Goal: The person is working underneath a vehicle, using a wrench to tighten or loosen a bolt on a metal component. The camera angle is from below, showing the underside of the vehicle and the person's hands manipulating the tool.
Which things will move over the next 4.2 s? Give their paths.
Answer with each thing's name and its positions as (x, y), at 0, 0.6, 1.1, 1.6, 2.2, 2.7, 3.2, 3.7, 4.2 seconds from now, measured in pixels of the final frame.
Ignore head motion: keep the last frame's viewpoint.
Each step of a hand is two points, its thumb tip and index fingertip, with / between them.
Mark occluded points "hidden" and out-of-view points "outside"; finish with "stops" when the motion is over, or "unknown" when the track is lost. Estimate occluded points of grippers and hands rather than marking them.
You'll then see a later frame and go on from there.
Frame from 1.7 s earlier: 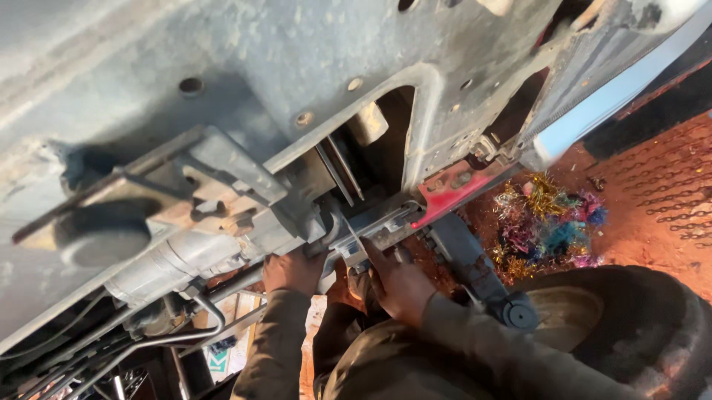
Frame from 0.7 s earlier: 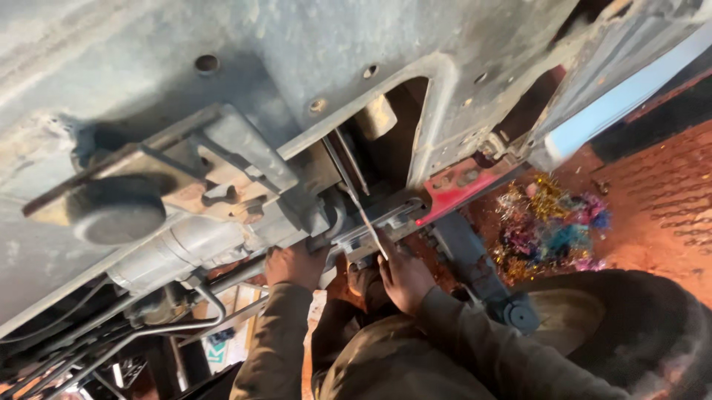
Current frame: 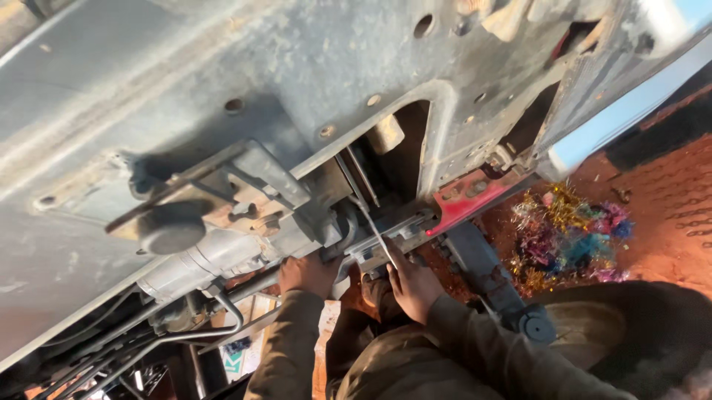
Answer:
left hand: (342, 256)/(319, 253) (352, 253)/(319, 246) (351, 252)/(331, 246) (351, 249)/(324, 259) (351, 248)/(324, 256) (354, 247)/(336, 242) (358, 241)/(324, 250) (358, 242)/(325, 257) (356, 242)/(321, 252)
right hand: (388, 270)/(387, 232) (384, 279)/(381, 238) (390, 275)/(382, 237) (386, 283)/(383, 241) (382, 272)/(378, 237) (392, 275)/(385, 241) (389, 275)/(383, 234) (378, 273)/(376, 246) (385, 271)/(378, 233)

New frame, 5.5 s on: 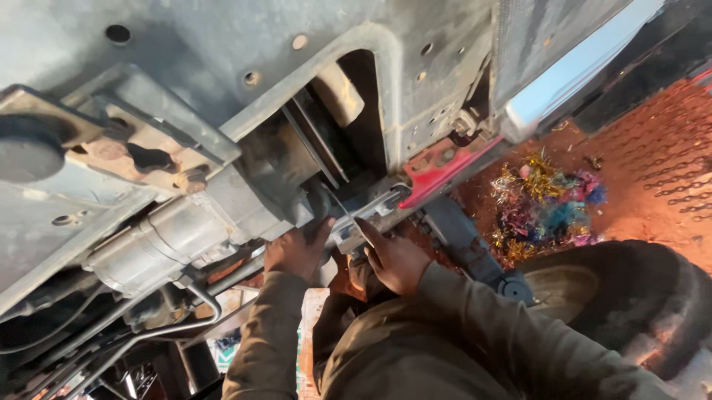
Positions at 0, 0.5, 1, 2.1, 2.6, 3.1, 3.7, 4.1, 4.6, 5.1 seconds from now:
left hand: (332, 226)/(307, 245) (332, 226)/(302, 243) (336, 238)/(314, 231) (331, 224)/(306, 229) (332, 226)/(307, 238) (332, 229)/(305, 246) (332, 230)/(307, 248) (320, 248)/(297, 237) (334, 238)/(331, 241) (310, 251)/(284, 243)
right hand: (371, 256)/(362, 216) (370, 255)/(359, 218) (368, 248)/(366, 212) (367, 259)/(358, 216) (367, 247)/(364, 209) (368, 255)/(355, 212) (367, 262)/(363, 223) (364, 262)/(358, 219) (363, 268)/(361, 224) (366, 253)/(361, 225)

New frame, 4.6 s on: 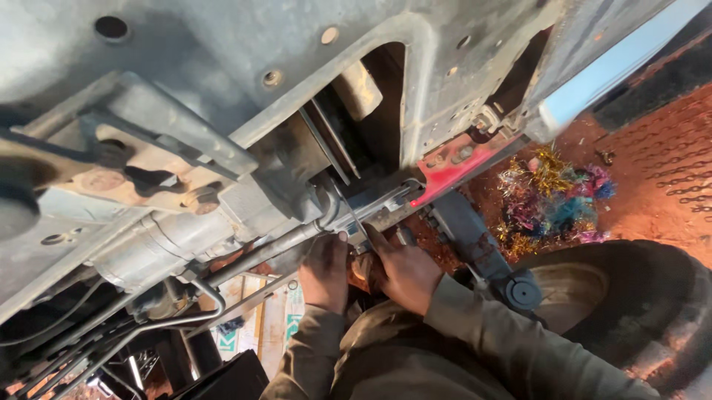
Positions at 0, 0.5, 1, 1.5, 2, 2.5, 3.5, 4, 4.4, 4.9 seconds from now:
left hand: (341, 233)/(338, 235) (316, 246)/(289, 237) (333, 225)/(312, 235) (333, 235)/(310, 233) (328, 237)/(305, 236) (330, 235)/(308, 235) (328, 237)/(304, 235) (329, 235)/(304, 231) (328, 235)/(301, 238) (330, 234)/(307, 228)
right hand: (370, 265)/(369, 220) (372, 248)/(368, 219) (380, 255)/(371, 215) (387, 243)/(382, 223) (372, 247)/(369, 210) (374, 247)/(361, 205) (366, 251)/(361, 210) (369, 258)/(364, 212) stops

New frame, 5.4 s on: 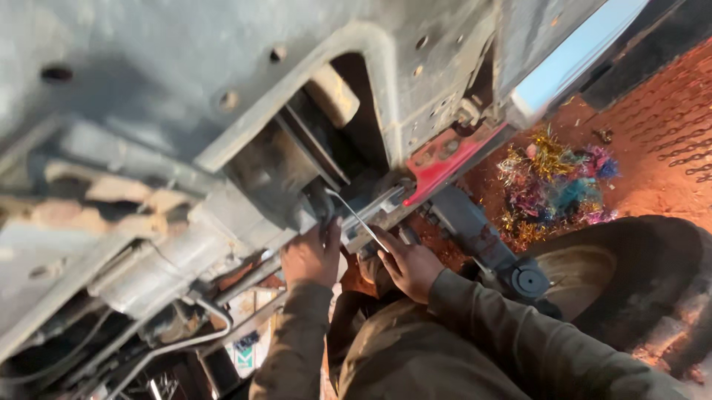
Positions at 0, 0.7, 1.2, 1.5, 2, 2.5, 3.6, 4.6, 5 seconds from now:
left hand: (337, 225)/(328, 228) (336, 222)/(326, 230) (329, 260)/(305, 242) (335, 275)/(319, 264) (384, 256)/(383, 245) (391, 246)/(391, 239) (385, 263)/(381, 250) (393, 251)/(387, 246) (387, 260)/(383, 249)
right hand: (381, 255)/(372, 219) (367, 253)/(358, 214) (369, 252)/(363, 223) (370, 248)/(361, 219) (371, 212)/(363, 193) (331, 159)/(324, 158) (326, 176)/(327, 176) (322, 179)/(322, 183) (323, 176)/(327, 173)

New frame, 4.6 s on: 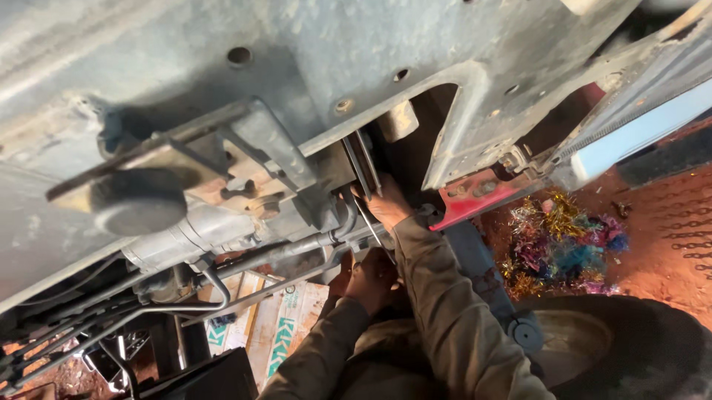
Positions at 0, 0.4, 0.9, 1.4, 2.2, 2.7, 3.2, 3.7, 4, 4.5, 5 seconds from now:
left hand: (397, 271)/(393, 264) (392, 279)/(390, 267) (393, 271)/(389, 263) (383, 283)/(386, 269) (389, 282)/(384, 272) (387, 284)/(389, 271) (381, 283)/(384, 273) (388, 276)/(382, 266) (386, 281)/(388, 268) (383, 286)/(388, 272) (382, 288)/(389, 270)

